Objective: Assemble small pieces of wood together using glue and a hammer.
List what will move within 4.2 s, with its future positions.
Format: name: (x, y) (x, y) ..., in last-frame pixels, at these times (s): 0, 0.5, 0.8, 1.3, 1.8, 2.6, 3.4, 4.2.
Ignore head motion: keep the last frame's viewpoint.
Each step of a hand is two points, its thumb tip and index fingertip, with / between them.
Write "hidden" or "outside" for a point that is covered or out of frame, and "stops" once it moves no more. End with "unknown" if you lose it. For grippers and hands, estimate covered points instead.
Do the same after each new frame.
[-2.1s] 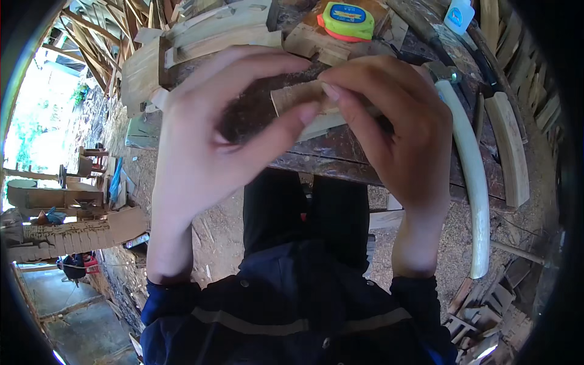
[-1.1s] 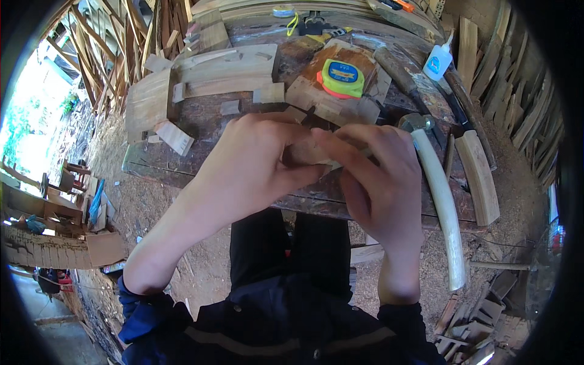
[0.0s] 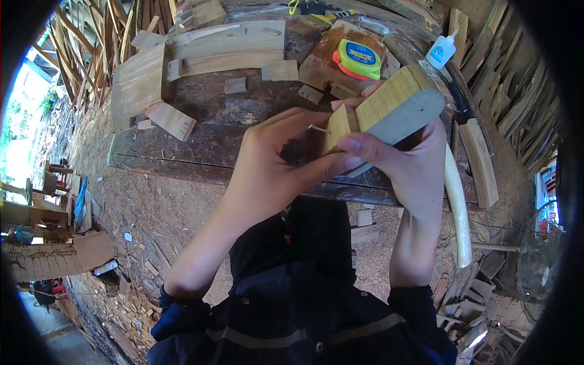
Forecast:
stepped wooden block assembly with a nail: (379, 117) (381, 112) (381, 111) (380, 108) (390, 117) (389, 128) (387, 133) (395, 141)
left hand: (347, 168)/(333, 128) (339, 183)/(332, 136) (339, 185)/(333, 139) (337, 183)/(333, 136) (331, 173)/(325, 116) (360, 177)/(357, 117) (359, 184)/(327, 88) (352, 137)/(355, 132)
right hand: (346, 145)/(364, 93) (351, 131)/(377, 92) (352, 133)/(373, 94) (348, 133)/(369, 92) (359, 132)/(383, 92) (403, 130)/(395, 100) (409, 145)/(403, 105) (411, 158)/(412, 109)

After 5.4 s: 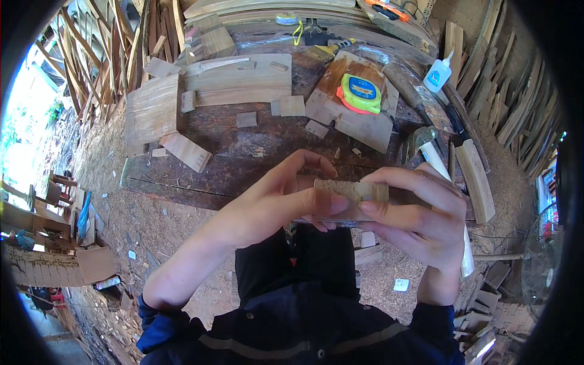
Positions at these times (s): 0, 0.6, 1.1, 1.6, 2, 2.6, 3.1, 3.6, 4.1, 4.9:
stepped wooden block assembly with a nail: (356, 198) (352, 194) (353, 190) (358, 187) (358, 185) (361, 186) (345, 179) stops
left hand: (338, 198)/(335, 173) (333, 194)/(331, 165) (334, 192)/(329, 166) (333, 187)/(327, 158) (335, 183)/(330, 157) (327, 175)/(316, 155) (316, 194)/(325, 148) (325, 196)/(342, 158) (321, 194)/(335, 156) (323, 195)/(333, 158)
right hand: (373, 231)/(369, 208) (365, 226)/(363, 202) (359, 225)/(366, 196) (361, 212)/(361, 167) (360, 211)/(360, 165) (357, 204)/(359, 165) (357, 205)/(359, 166) (359, 203)/(361, 166) (356, 199)/(359, 162) (355, 201)/(357, 163)

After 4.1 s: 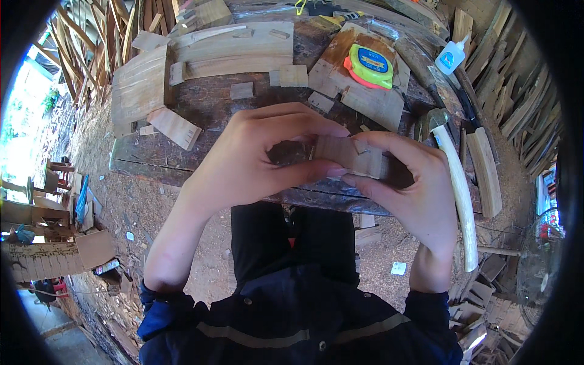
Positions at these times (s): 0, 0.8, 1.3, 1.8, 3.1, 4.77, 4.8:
stepped wooden block assembly with a nail: (349, 157) (349, 159) (341, 164) (231, 217) (215, 182) (218, 186) (219, 186)
claw hammer with a pale handle: (459, 178) (459, 178) (459, 178) (459, 178) (459, 178) (305, 176) (308, 171)
left hand: (325, 174)/(343, 132) (327, 176)/(340, 134) (326, 186)/(336, 142) (234, 238)/(209, 211) (223, 206)/(193, 200) (238, 203)/(203, 203) (239, 203)/(203, 203)
right hand: (362, 182)/(368, 141) (362, 184)/(366, 141) (362, 187)/(359, 143) (256, 219)/(233, 196) (287, 200)/(255, 136) (252, 145)/(264, 107) (251, 143)/(263, 106)

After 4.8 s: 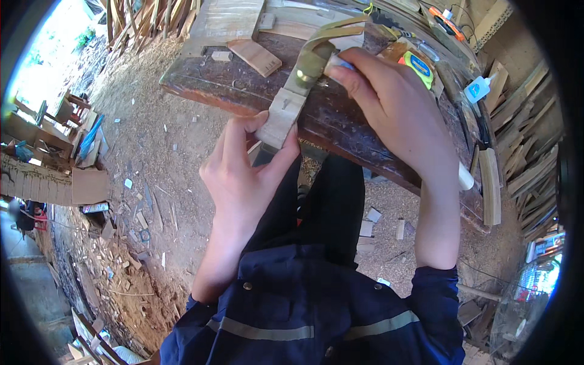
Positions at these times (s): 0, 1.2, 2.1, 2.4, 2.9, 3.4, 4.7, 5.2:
stepped wooden block assembly with a nail: (285, 111) (284, 108) (287, 106) (283, 110) (284, 109) (286, 107) (282, 123) (283, 120)
claw hammer with a pale handle: (383, 100) (391, 110) (414, 77) (392, 99) (386, 94) (396, 79) (373, 123) (378, 117)
left hand: (295, 133)/(264, 121) (287, 129)/(260, 109) (297, 130)/(266, 114) (296, 130)/(268, 118) (295, 131)/(266, 120) (296, 131)/(266, 119) (301, 134)/(271, 124) (300, 133)/(272, 123)
right hand: (343, 73)/(350, 58) (331, 77)/(349, 80) (364, 48)/(354, 34) (347, 74)/(344, 54) (354, 79)/(353, 48) (377, 58)/(367, 34) (334, 97)/(339, 62) (339, 95)/(341, 59)

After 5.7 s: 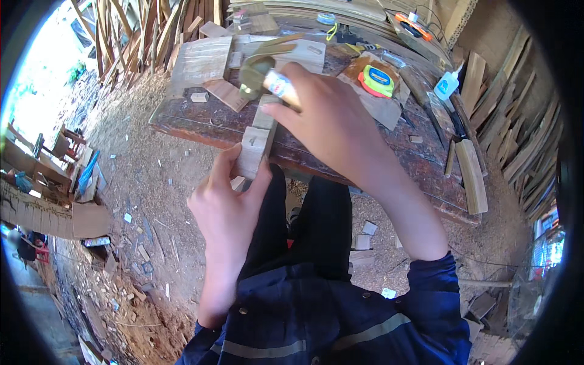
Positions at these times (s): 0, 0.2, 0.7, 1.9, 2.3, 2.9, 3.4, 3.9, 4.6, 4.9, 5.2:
stepped wooden block assembly with a nail: (256, 141) (255, 143) (258, 148) (256, 149) (249, 149) (251, 149) (252, 143) (255, 142) (259, 138) (259, 137) (264, 130)
claw hammer with a pale handle: (315, 114) (313, 119) (318, 124) (393, 176) (386, 174) (385, 177) (334, 140) (309, 120) (372, 95) (329, 100) (335, 111)
left hand: (265, 164)/(241, 150) (265, 162)/(241, 147) (271, 172)/(251, 131) (243, 164)/(236, 135) (236, 165)/(228, 137) (242, 168)/(233, 144) (243, 167)/(236, 143) (243, 173)/(242, 147) (251, 177)/(246, 144) (254, 176)/(250, 147) (263, 169)/(266, 147)
right hand: (278, 107)/(294, 84) (262, 114)/(284, 92) (266, 114)/(281, 93) (276, 119)/(286, 100) (276, 116)/(290, 105) (274, 117)/(289, 96) (281, 113)/(296, 106) (277, 121)/(282, 89) (352, 36)/(349, 28) (298, 90)/(306, 79) (304, 99)/(316, 85)

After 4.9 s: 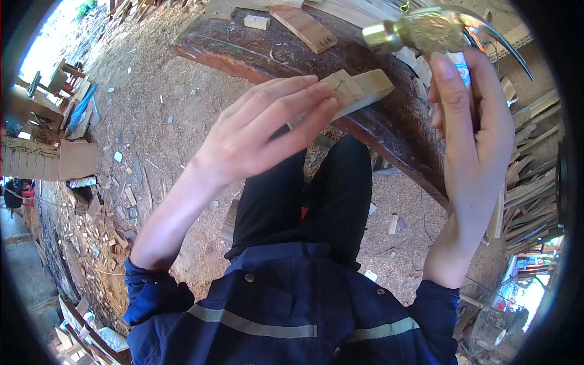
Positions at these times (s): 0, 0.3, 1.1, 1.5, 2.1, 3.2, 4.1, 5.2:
stepped wooden block assembly with a nail: (345, 94) (350, 87) (351, 85) (349, 88) (343, 89) (381, 3) (381, 11) (381, 11)
claw hammer with a pale handle: (465, 96) (463, 108) (517, 116) (449, 97) (445, 112) (490, 110) (498, 108) (485, 109)
left hand: (319, 140)/(331, 102) (331, 134)/(353, 110) (333, 127)/(358, 110) (325, 135)/(349, 111) (341, 138)/(345, 102) (390, 16)/outside (389, 22)/outside (402, 93)/(394, 74)
right hand: (442, 68)/(437, 55) (439, 79)/(443, 68) (535, 92)/(525, 80) (430, 76)/(443, 65) (426, 89)/(440, 83) (477, 78)/(485, 75) (487, 83)/(496, 80) (476, 85)/(488, 80)

